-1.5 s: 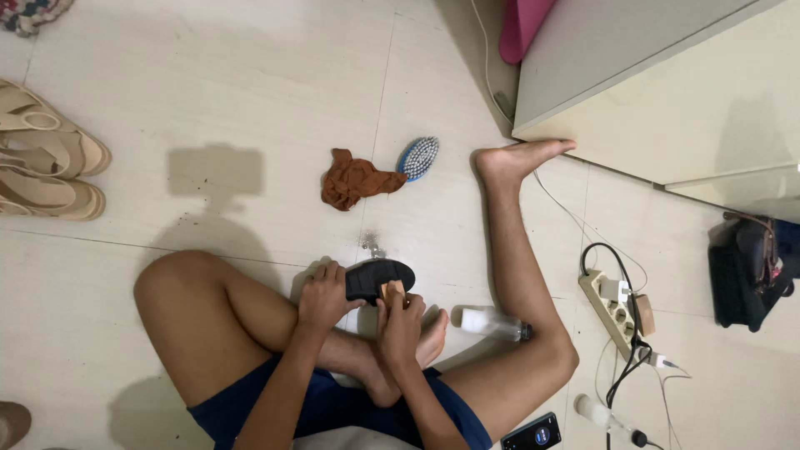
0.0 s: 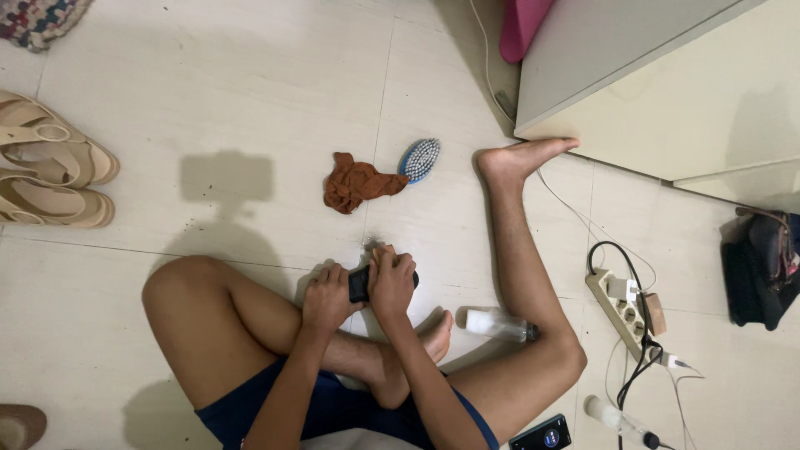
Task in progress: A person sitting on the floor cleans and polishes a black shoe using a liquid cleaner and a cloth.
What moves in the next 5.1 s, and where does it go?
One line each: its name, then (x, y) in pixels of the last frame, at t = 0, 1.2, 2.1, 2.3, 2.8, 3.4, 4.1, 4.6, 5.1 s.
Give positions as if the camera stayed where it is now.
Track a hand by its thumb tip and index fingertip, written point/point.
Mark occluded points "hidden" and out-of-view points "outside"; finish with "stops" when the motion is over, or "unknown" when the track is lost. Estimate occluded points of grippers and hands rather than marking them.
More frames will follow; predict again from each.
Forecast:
small wooden shoe brush: (382, 255) (394, 275) (424, 261) (441, 263) (449, 259) stops
rust-brown cloth: (359, 184) (359, 184) (359, 184) (359, 184) (359, 184) (349, 182) (421, 310) (382, 328) (394, 309)
right hand: (370, 261)/(384, 262) (383, 284)/(394, 275) (433, 259)/(425, 262) (470, 243)/(446, 250) (475, 245)/(477, 255) (330, 199)/(340, 165) (399, 326)/(409, 310) (373, 333)/(365, 327) (400, 318)/(408, 315)

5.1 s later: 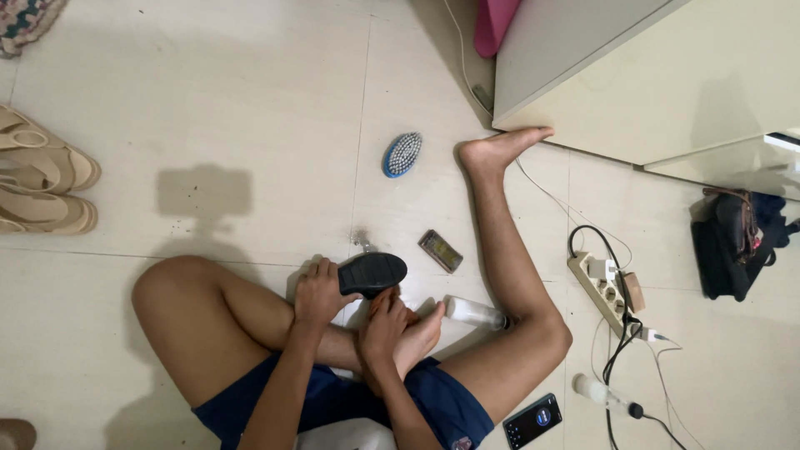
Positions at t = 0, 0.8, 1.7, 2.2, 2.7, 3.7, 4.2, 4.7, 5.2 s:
black shoe: (369, 274) (363, 294) (362, 298) (361, 303) (356, 302) (369, 297) (363, 298) (362, 297) (369, 296)
rust-brown cloth: (385, 300) (399, 265) (392, 273) (403, 288) (375, 289) (392, 301) (389, 288) (386, 287) (386, 302)
left hand: (353, 294)/(332, 272) (343, 296)/(338, 288) (340, 291)/(339, 287) (337, 292)/(340, 290) (339, 302)/(339, 289) (352, 311)/(347, 282) stops
right hand: (391, 307)/(398, 304) (390, 288)/(398, 270) (398, 282)/(399, 284) (382, 296)/(389, 289) (371, 313)/(373, 289) (385, 321)/(386, 305) (374, 305)/(379, 291) (376, 301)/(374, 292) (373, 320)/(377, 307)

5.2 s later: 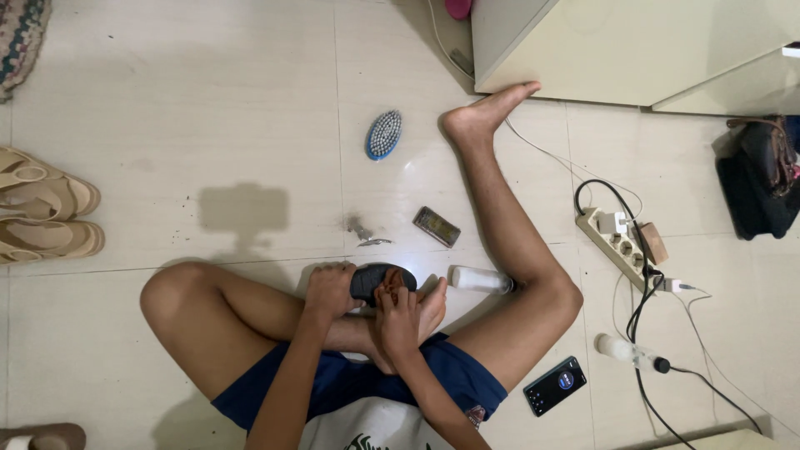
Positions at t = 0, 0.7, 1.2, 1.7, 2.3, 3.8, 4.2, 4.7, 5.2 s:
black shoe: (372, 281) (362, 282) (372, 277) (362, 280) (365, 278) (372, 276) (362, 280) (374, 278) (305, 276)
rust-brown cloth: (391, 285) (387, 261) (393, 277) (388, 259) (387, 267) (389, 275) (388, 258) (388, 290) (417, 248)
left hand: (358, 299)/(350, 273) (350, 290)/(349, 273) (354, 291)/(350, 272) (354, 291)/(349, 270) (359, 296)/(347, 270) (360, 294)/(348, 270) (359, 296)/(348, 271) (359, 297)/(348, 272) (326, 300)/(294, 286)
right hand: (378, 304)/(380, 291) (377, 275)/(378, 261) (378, 294)/(385, 285) (374, 272)/(380, 258) (381, 278)/(384, 269) (382, 288)/(379, 281) (377, 263)/(377, 261) (384, 299)/(385, 289) (424, 258)/(424, 244)

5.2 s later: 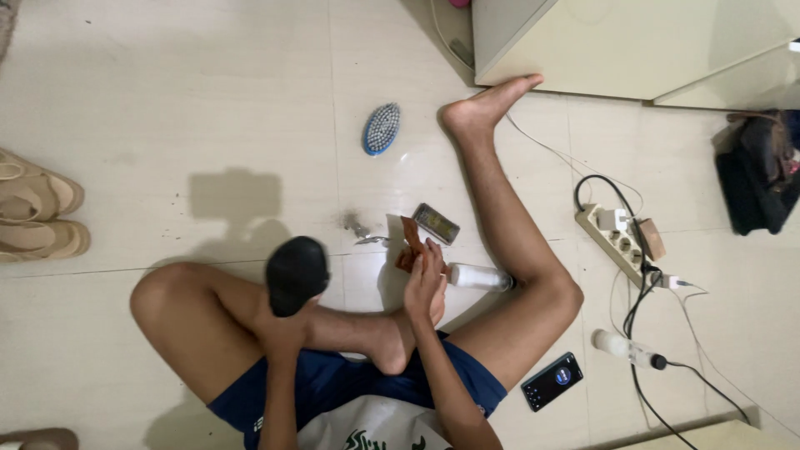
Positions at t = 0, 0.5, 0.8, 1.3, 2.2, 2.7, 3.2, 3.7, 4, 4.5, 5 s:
black shoe: (296, 275) (228, 296) (226, 297) (209, 307) (223, 310) (223, 309) (159, 374) (171, 380) (187, 346) (193, 335) (251, 264)
rust-brown cloth: (411, 246) (431, 261) (397, 262) (388, 246) (338, 217) (304, 166) (353, 176) (337, 192) (293, 187) (271, 168) (377, 250)
left hand: (318, 300)/(285, 286) (264, 312)/(235, 300) (262, 312)/(233, 300) (251, 309)/(211, 298) (259, 312)/(225, 309) (258, 312)/(222, 307) (218, 375)/(174, 360) (34, 70)/outside (9, 32)/outside outside (285, 304)/(237, 279)
right hand: (419, 256)/(419, 242) (455, 272)/(450, 260) (408, 271)/(406, 253) (529, 76)/(516, 80) (322, 226)/(350, 197) (288, 175)/(304, 147) (383, 167)/(366, 155) (325, 197)/(341, 185) (286, 178)/(296, 161) (268, 177)/(267, 168) (382, 238)/(384, 241)

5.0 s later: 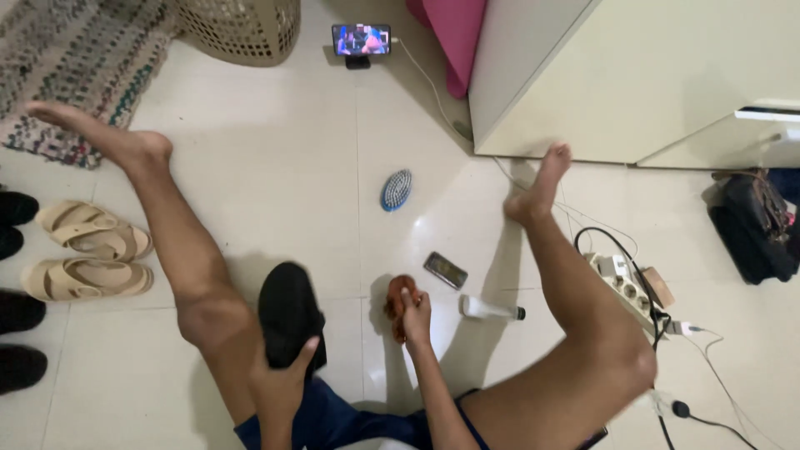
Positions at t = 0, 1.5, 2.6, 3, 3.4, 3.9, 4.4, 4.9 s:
black shoe: (290, 315) (360, 296) (353, 294) (361, 291) stops
rust-brown cloth: (400, 304) (418, 201) (379, 270) (389, 295) (385, 278) (384, 286) (385, 294) (369, 299)
left hand: (319, 352)/(276, 330) (346, 314)/(330, 292) (348, 313)/(333, 287) (348, 312)/(333, 287) stops
right hand: (404, 291)/(406, 295) (383, 302)/(394, 280) (375, 278)/(380, 267) (382, 300)/(391, 296) (381, 291)/(376, 284) (381, 299)/(376, 287) (380, 314)/(380, 294) (369, 318)/(361, 297)

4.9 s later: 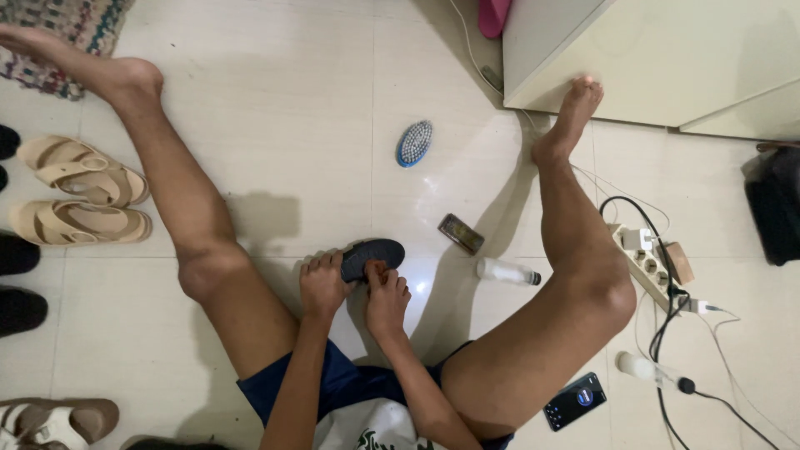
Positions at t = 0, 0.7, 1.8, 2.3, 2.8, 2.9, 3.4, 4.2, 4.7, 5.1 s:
rust-brown cloth: (376, 270) (370, 261) (384, 310) (476, 168) (468, 179) stops
clear bottle with black cap: (508, 271) (508, 271) (508, 271) (508, 271) (508, 271) (508, 271) (559, 310) (612, 350) (603, 332) (603, 332)
clear bottle with black cap: (655, 373) (655, 373) (655, 373) (655, 373) (655, 373) (655, 373) (655, 373) (655, 373) (646, 377) (725, 374)
left hand: (349, 279)/(338, 254) (338, 278)/(337, 256) (355, 281)/(338, 256) (354, 282)/(337, 256) (55, 57)/(58, 24) (57, 59)/(69, 26) (76, 68)/(94, 61) (357, 286)/(337, 260) (352, 283)/(335, 266) (352, 284)/(330, 261)
right hand: (375, 290)/(368, 268) (365, 282)/(362, 262) (387, 281)/(386, 283) (457, 175)/(495, 158) (625, 330)/(644, 336) (591, 231)/(581, 238) (562, 81)/(559, 93) (586, 348)/(617, 357) (621, 360)/(649, 385) (737, 380)/(710, 356)

